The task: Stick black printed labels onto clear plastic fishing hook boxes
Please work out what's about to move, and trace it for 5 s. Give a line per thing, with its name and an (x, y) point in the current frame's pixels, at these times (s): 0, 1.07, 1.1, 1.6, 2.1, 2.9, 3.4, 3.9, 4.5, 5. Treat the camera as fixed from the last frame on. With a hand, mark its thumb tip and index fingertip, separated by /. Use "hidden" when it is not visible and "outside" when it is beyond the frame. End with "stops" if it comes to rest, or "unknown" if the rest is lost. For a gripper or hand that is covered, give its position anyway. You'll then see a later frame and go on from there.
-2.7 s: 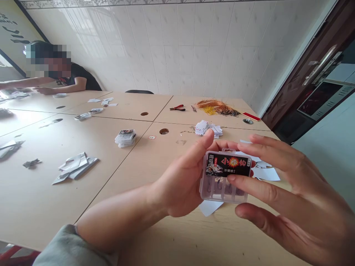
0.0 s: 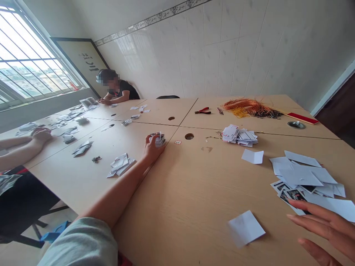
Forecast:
clear plastic hook box with black label: (158, 137) (180, 129) (180, 129) (179, 133) (224, 149) (286, 216) (292, 225) (293, 224) (290, 225) (294, 228)
stack of clear plastic hook boxes: (159, 143) (180, 133) stops
left hand: (162, 141)/(159, 136) (184, 132)/(180, 126) (184, 132)/(180, 126) (182, 132)/(178, 128) (225, 161)/(218, 144) (270, 216)/(270, 173) (285, 236)/(298, 190) (278, 224)/(299, 190) (277, 223)/(297, 202) (277, 242)/(311, 218)

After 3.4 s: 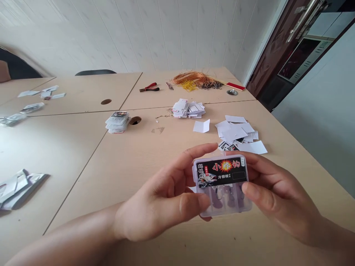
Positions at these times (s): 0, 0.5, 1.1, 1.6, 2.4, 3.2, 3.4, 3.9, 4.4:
left hand: (216, 199)/(225, 148) (212, 189)/(226, 148) (211, 188)/(225, 160) (215, 203)/(235, 171) (205, 172)/(225, 168) (217, 185)/(234, 172) (215, 187)/(230, 171) (221, 189)/(225, 170) (221, 189)/(223, 168)
right hand: (243, 184)/(227, 158) (243, 182)/(229, 158) (239, 191)/(253, 160) (236, 192)/(253, 170) (232, 202)/(257, 168) (235, 191)/(225, 185) (233, 188)/(225, 187) (233, 190)/(222, 187) (235, 194)/(222, 195)

